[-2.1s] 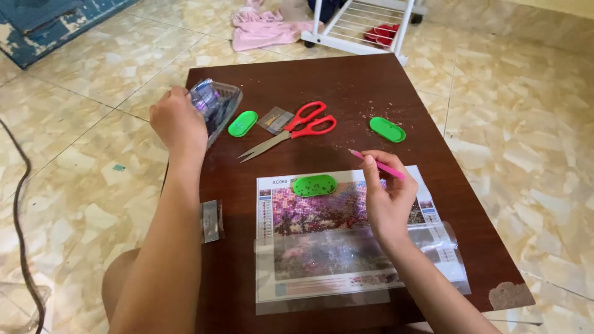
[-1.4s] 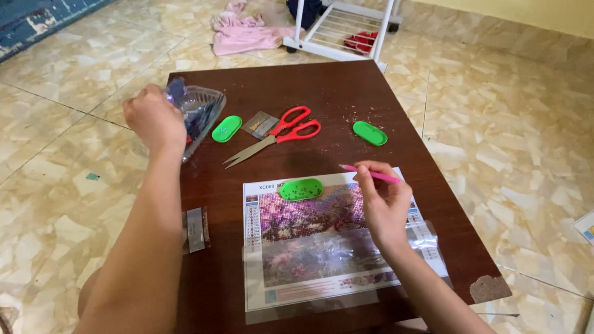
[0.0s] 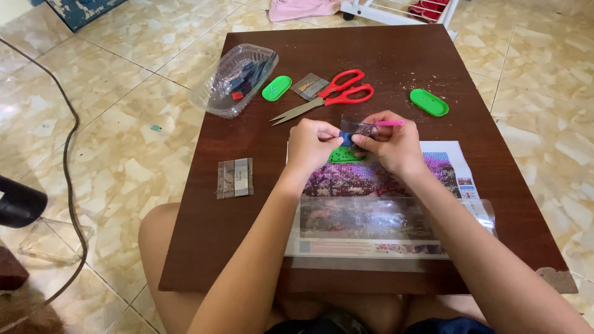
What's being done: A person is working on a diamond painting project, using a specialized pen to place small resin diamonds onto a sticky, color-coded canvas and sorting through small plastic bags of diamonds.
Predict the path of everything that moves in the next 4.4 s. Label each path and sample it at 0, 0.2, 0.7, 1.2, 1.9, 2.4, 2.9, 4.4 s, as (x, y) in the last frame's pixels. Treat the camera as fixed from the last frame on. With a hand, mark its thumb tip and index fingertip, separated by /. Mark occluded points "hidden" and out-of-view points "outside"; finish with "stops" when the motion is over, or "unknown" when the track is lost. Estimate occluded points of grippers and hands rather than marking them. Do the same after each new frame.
right hand: (350, 140)/(360, 125) (351, 142)/(359, 120) (356, 146)/(360, 123) (354, 144)/(360, 122) (354, 145)/(360, 123) (349, 148)/(354, 129) (353, 142)/(366, 126) (358, 140)/(374, 126)

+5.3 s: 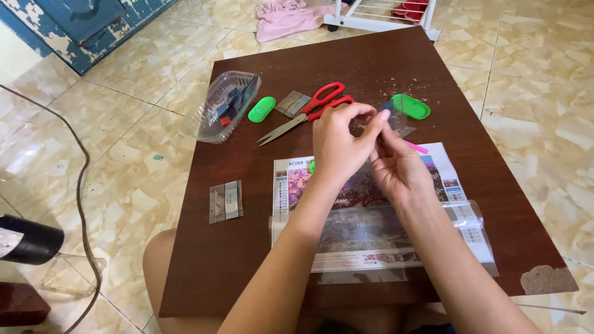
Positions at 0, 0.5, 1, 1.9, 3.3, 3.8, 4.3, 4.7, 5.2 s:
pink diamond painting pen: (415, 147) (404, 145) (433, 155) (365, 161) (358, 157) (355, 157) (360, 156) (351, 160) (363, 159)
small plastic bag of dark diamonds: (390, 116) (289, 101) (228, 92) hidden hidden hidden hidden hidden hidden
green oval tray with dark diamonds: (315, 167) (315, 167) (315, 167) (329, 168) (328, 171) (329, 173) (328, 169) (324, 176) (322, 178)
left hand: (387, 117)/(378, 114) (273, 100)/(277, 101) (221, 87)/(215, 87) (328, 182)/(319, 152) (331, 212)/(293, 175) (327, 205)/(293, 173) stops
right hand: (386, 123)/(383, 122) (370, 134)/(373, 134) (397, 146)/(394, 145) (340, 180)/(342, 150) (341, 184)/(337, 155) (341, 185)/(337, 156) (339, 181)/(341, 153) (334, 188)/(335, 159) (352, 154)/(340, 164)

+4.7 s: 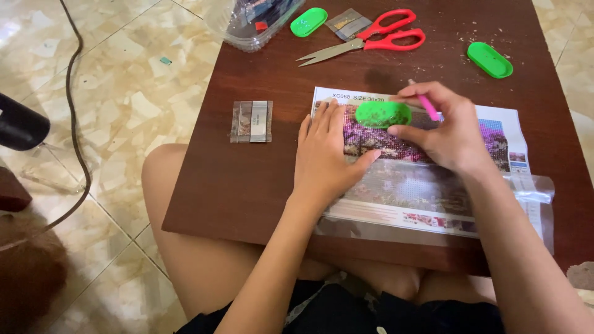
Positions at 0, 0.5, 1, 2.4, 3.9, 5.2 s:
pink diamond painting pen: (424, 101) (445, 101) (425, 106) (400, 126) (413, 105) (390, 129)
left hand: (378, 151)/(344, 106) (376, 150)/(347, 107) (379, 152)/(349, 108) (370, 161)/(339, 118) (371, 162)/(339, 119) (369, 157)/(333, 114)
right hand: (389, 132)/(403, 96) (433, 92)/(409, 103) (411, 95)/(404, 110) (389, 116)/(385, 125) (405, 94)/(398, 105) (378, 120)/(373, 128)

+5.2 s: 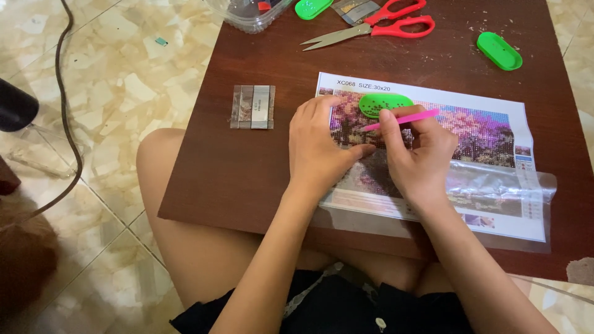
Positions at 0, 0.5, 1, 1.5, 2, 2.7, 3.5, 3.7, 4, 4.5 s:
pink diamond painting pen: (401, 121) (395, 119) (384, 99) (455, 91) (426, 94) (431, 97) (408, 115) (408, 115) (425, 104) (413, 96)
left hand: (376, 150)/(341, 103) (374, 151)/(340, 105) (370, 153)/(341, 107) (370, 141)/(346, 106) (358, 135)/(343, 112) (340, 125)/(343, 112) (346, 130)/(342, 113) stops
right hand: (389, 111)/(383, 119) (379, 109)/(379, 121) (366, 101)/(372, 115) (445, 75)/(434, 90) (413, 84)/(406, 96) (420, 84)/(409, 96) (393, 104)/(389, 115) (393, 104)/(390, 113) (417, 95)/(405, 104) (401, 87)/(395, 94)

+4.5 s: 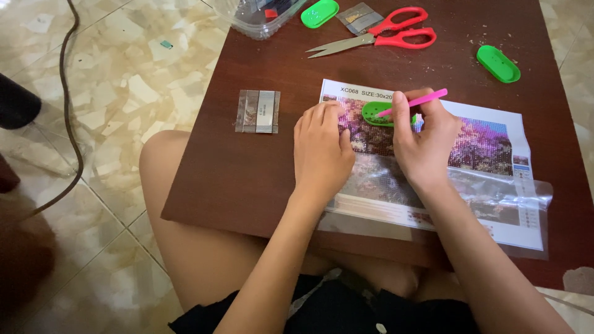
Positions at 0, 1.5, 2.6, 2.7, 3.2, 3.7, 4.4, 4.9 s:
pink diamond painting pen: (412, 103) (420, 104) (426, 100) (424, 107) (407, 118) (407, 116) (422, 97) (421, 100)
left hand: (345, 134)/(344, 119) (346, 136)/(344, 120) (345, 136)/(342, 119) (345, 136)/(343, 118) (345, 135)/(344, 118) (345, 135)/(343, 118) (362, 134)/(343, 116) (352, 120)/(343, 117)
right hand: (400, 94)/(395, 101) (409, 91)/(400, 100) (416, 88)/(405, 100) (413, 96)/(403, 106) (395, 110)/(389, 119) (393, 109)/(389, 121) (409, 85)/(401, 99) (406, 89)/(400, 100)

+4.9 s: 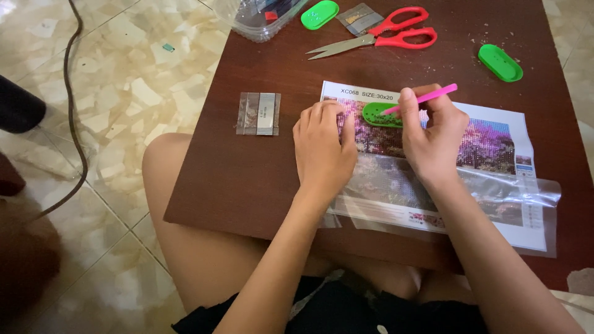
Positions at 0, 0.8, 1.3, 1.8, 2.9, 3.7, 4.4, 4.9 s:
pink diamond painting pen: (420, 99) (408, 123) (437, 117) (415, 96) (405, 118) (433, 102) (418, 90) (418, 88)
left hand: (351, 120)/(343, 118) (346, 130)/(342, 118) (349, 131)/(342, 119) (348, 131)/(342, 120) (348, 131)/(342, 121) (351, 132)/(342, 119) (359, 141)/(344, 120) (350, 123)/(342, 118)
right hand: (405, 89)/(399, 100) (394, 115)/(388, 125) (429, 104)/(416, 114) (403, 86)/(396, 99) (392, 109)/(386, 118) (420, 88)/(407, 101) (409, 78)/(401, 88) (407, 77)/(399, 86)

